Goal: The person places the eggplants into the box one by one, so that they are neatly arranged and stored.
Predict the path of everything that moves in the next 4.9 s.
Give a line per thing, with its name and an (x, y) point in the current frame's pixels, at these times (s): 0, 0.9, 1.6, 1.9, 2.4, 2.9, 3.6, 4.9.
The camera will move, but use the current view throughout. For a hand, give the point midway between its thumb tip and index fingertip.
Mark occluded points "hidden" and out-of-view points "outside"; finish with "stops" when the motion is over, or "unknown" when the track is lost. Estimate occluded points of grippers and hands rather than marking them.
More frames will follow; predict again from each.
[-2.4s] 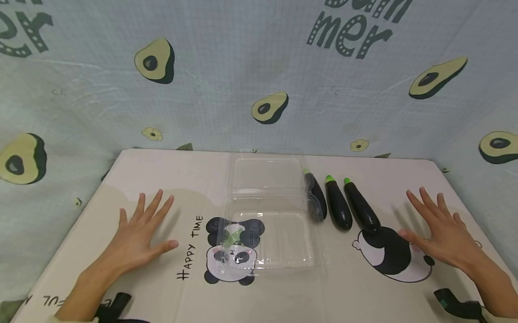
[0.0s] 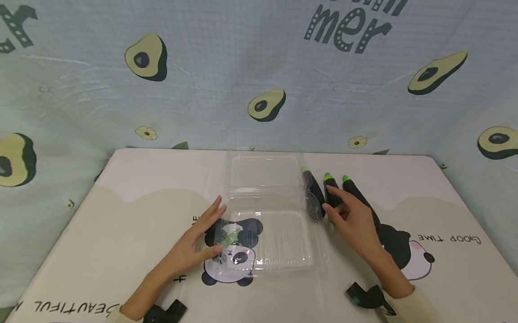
dark purple eggplant with green stem: (313, 193) (313, 193) (313, 193) (314, 192) (319, 190) (322, 190) (326, 184) (336, 167)
right hand: (323, 198) (317, 203) (317, 204) (318, 203) (320, 201) (323, 199) (329, 192) (345, 177)

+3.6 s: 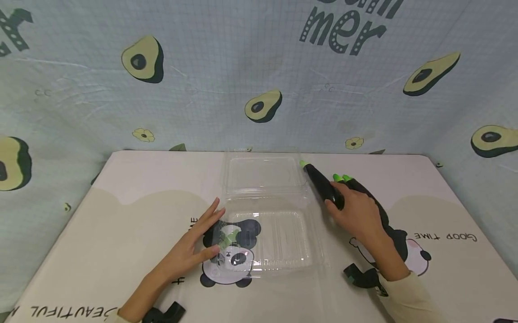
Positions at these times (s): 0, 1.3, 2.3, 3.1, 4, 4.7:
dark purple eggplant with green stem: (323, 185) (332, 167) (301, 172) (279, 191) (272, 207) (272, 211)
right hand: (326, 192) (342, 177) (317, 182) (297, 199) (286, 212) (283, 215)

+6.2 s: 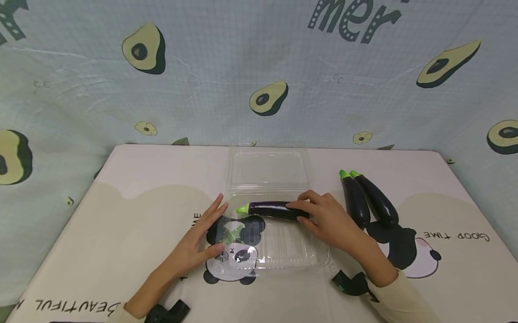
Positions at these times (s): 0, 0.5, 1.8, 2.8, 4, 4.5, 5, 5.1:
right hand: (289, 214) (289, 214) (286, 215) (341, 198) (351, 206) stops

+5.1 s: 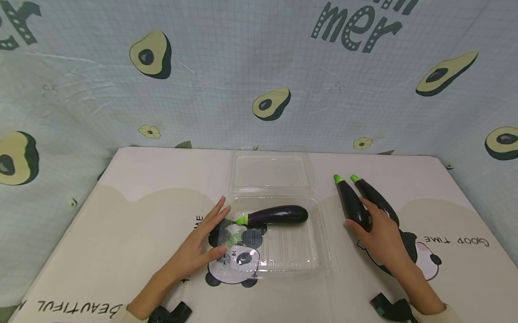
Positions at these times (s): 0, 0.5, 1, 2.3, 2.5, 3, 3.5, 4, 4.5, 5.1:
dark purple eggplant with green stem: (353, 205) (353, 204) (357, 196) (319, 194) (310, 199) (297, 211) (290, 219) (284, 226) (280, 231) (276, 232)
right hand: (351, 210) (352, 209) (356, 204) (327, 205) (320, 210) (310, 219) (301, 225) (294, 231) (288, 234) (284, 237)

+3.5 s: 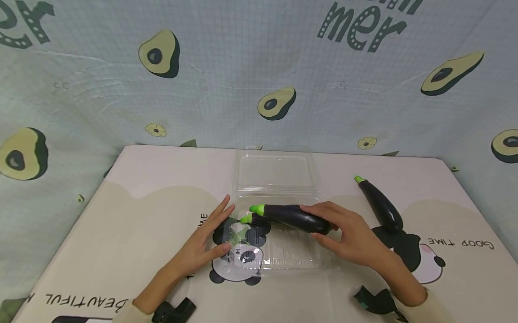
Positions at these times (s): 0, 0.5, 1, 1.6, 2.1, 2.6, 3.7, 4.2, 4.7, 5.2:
dark purple eggplant with green stem: (293, 216) (287, 223) (283, 228) (279, 230) stops
right hand: (304, 223) (297, 228) (291, 232) (287, 235) (286, 236) (287, 232) (288, 235) (288, 235) (288, 231) (305, 218)

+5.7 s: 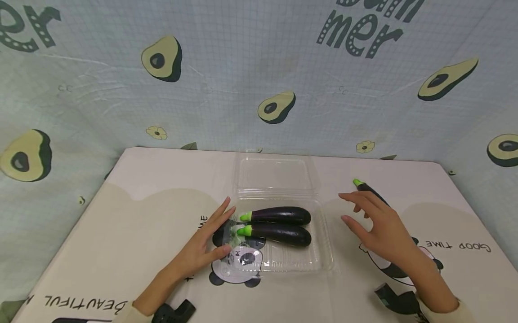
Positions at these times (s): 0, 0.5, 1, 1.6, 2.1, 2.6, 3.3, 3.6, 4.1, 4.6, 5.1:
dark purple eggplant with green stem: (369, 191) (369, 191) (369, 191) (369, 191) (369, 191) (380, 204) (378, 203) (378, 202) (377, 201) (376, 197) (367, 194)
right hand: (338, 208) (361, 209) (383, 208) (391, 211) (385, 213) (385, 215) (384, 215) (385, 215) (384, 214) (383, 212) (372, 210)

